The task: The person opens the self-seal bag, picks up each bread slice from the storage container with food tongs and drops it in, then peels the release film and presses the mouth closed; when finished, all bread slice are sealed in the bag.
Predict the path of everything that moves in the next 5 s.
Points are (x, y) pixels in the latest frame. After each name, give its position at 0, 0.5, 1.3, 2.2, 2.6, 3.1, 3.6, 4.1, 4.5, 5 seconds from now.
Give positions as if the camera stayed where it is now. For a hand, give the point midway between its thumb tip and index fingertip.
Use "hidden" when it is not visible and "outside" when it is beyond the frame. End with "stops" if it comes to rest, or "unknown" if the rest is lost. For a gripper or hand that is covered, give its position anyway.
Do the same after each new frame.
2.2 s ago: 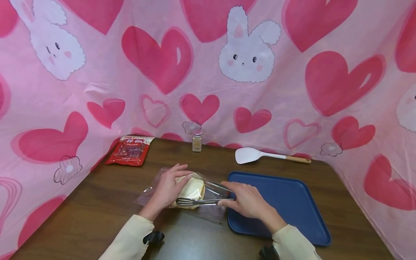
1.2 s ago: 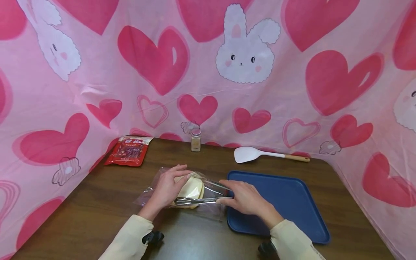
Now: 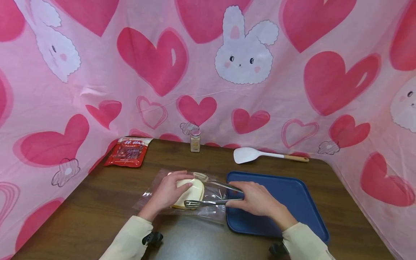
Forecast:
metal food tongs: (222, 195) (270, 198) hidden (352, 226) (353, 225) (350, 228) stops
clear self-seal bag: (183, 196) (184, 198) (188, 198) (191, 196) (187, 189) (199, 183) (202, 182) (201, 173) (202, 175) (195, 176)
white bread slices: (188, 193) (188, 193) (188, 193) (188, 193) (182, 186) (191, 185) (197, 186) (201, 178) (202, 182) (195, 187)
left hand: (192, 183) (192, 184) (198, 174) (195, 177) (189, 162) (186, 154) (182, 157) (174, 158) (174, 160) (166, 163)
right hand: (228, 196) (277, 203) unknown

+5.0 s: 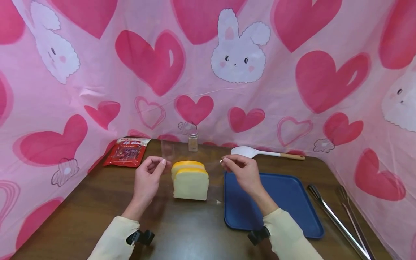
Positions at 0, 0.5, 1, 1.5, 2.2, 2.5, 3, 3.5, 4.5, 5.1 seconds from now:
clear self-seal bag: (192, 173) (191, 174) (191, 174) (190, 175) (192, 177) (192, 178) (191, 179) (192, 180) stops
white bread slices: (190, 181) (188, 182) (187, 182) (187, 183) (188, 186) (188, 187) (188, 189) (190, 190) stops
left hand: (164, 161) (163, 156) (167, 142) (171, 143) (178, 150) (180, 151) (182, 153) (183, 154) (186, 156) (190, 158)
right hand: (224, 160) (219, 159) (219, 146) (172, 148) (174, 150) (177, 152) (179, 151) (182, 151) (182, 156) (188, 155)

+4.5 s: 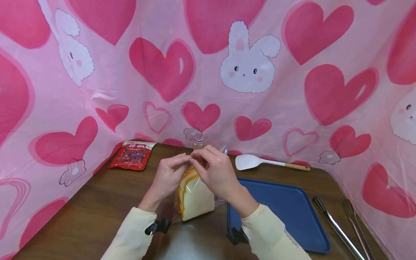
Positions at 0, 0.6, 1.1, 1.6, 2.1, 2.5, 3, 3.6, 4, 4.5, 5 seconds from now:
thin clear release film strip: hidden hidden hidden hidden hidden (204, 155) (204, 154) (204, 153) (204, 153) (212, 150) (237, 145)
left hand: (193, 161) (197, 163) (198, 165) (200, 168) (198, 165) (195, 157) (194, 155) (195, 155) (191, 152) (185, 147) (181, 146)
right hand: (190, 161) (196, 160) (195, 166) (198, 166) (199, 160) (209, 151) (199, 158) (198, 156) (210, 151) (230, 147) (252, 144)

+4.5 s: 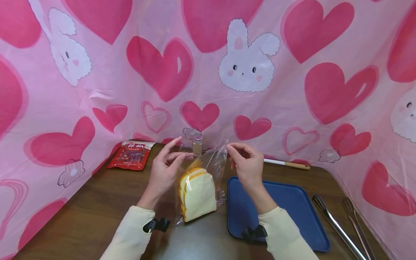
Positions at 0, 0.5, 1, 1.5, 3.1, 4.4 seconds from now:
thin clear release film strip: (211, 149) (236, 145) (254, 145) (295, 154) (364, 244) hidden
left hand: (184, 147) (179, 146) (177, 148) (173, 149) (174, 148) (178, 149)
right hand: (229, 146) (251, 144) (277, 143) (310, 145) (379, 229) (297, 179)

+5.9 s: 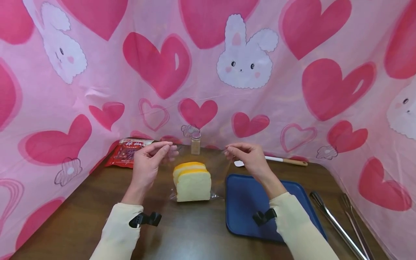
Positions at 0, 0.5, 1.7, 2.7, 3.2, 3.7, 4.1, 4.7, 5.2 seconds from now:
clear self-seal bag: (196, 174) (195, 176) (197, 176) (202, 190) stops
white bread slices: (192, 183) (193, 185) (195, 186) (200, 201) stops
left hand: (170, 145) (169, 147) (168, 147) (167, 162) (166, 163) (171, 159) (172, 158) (174, 159) (176, 162)
right hand: (227, 150) (227, 149) (228, 149) (236, 160) (237, 160) (237, 159) (235, 150) (182, 171) (184, 174)

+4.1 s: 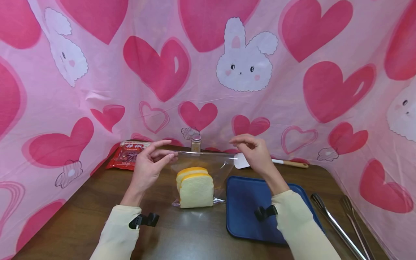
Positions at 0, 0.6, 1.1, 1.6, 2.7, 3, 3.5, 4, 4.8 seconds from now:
left hand: (171, 149) (172, 150) (175, 152) (175, 152) (171, 161) (172, 178) (173, 179) (168, 171) unknown
right hand: (229, 144) (179, 161) (181, 164) (198, 163) (232, 163) (231, 162) (219, 186) (224, 185) unknown

